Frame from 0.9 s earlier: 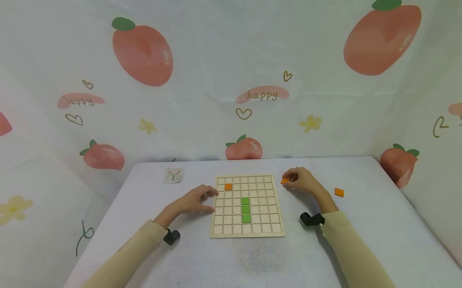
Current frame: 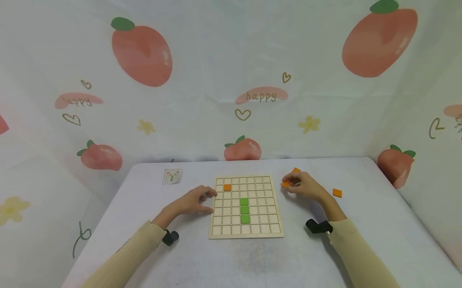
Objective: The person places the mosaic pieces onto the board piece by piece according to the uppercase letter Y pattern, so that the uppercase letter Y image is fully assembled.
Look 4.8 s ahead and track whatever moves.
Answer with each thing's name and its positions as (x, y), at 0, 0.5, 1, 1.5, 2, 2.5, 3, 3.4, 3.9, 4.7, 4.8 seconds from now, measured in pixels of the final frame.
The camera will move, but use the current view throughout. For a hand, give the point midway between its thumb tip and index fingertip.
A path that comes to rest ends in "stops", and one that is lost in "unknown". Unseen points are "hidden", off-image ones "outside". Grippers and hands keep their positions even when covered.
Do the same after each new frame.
orange square mosaic tile: (285, 185) (280, 189) (264, 190) (251, 190) (243, 192) (238, 193) stops
right hand: (284, 188) (278, 192) (260, 193) (247, 192) (239, 195) (234, 195) (231, 196) (231, 196) (230, 196) (252, 188) (256, 189)

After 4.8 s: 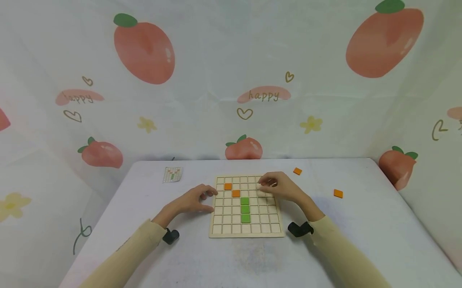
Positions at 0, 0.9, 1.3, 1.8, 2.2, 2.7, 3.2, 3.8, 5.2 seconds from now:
orange square mosaic tile: (297, 171) (297, 171) (297, 171) (297, 171) (297, 171) (297, 171) (298, 172) (301, 175) (284, 189)
right hand: (257, 188) (292, 189) (300, 183) (299, 174) (296, 173) (296, 172) (297, 173) (299, 177) (281, 191)

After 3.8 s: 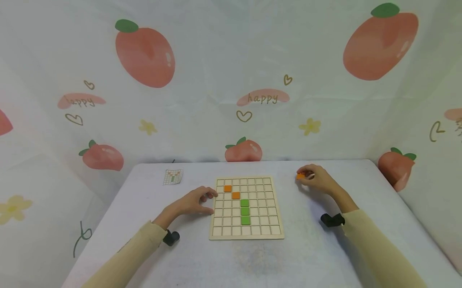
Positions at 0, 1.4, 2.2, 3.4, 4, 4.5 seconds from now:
orange square mosaic tile: (300, 176) (284, 190) (256, 191) (253, 194) stops
right hand: (298, 178) (281, 192) (253, 193) (248, 197) (258, 192) (282, 190)

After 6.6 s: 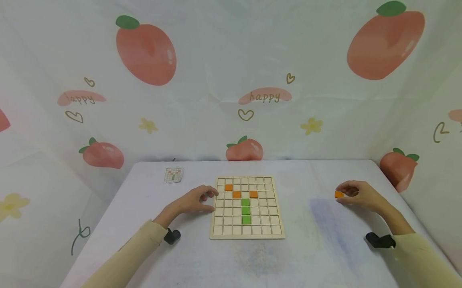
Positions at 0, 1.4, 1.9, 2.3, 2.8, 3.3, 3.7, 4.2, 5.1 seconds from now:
orange square mosaic tile: (339, 194) (329, 186) (314, 183) (299, 182) (280, 181) (266, 184) (262, 185) stops
right hand: (339, 197) (327, 188) (311, 186) (296, 184) (277, 183) (262, 186) (258, 187) stops

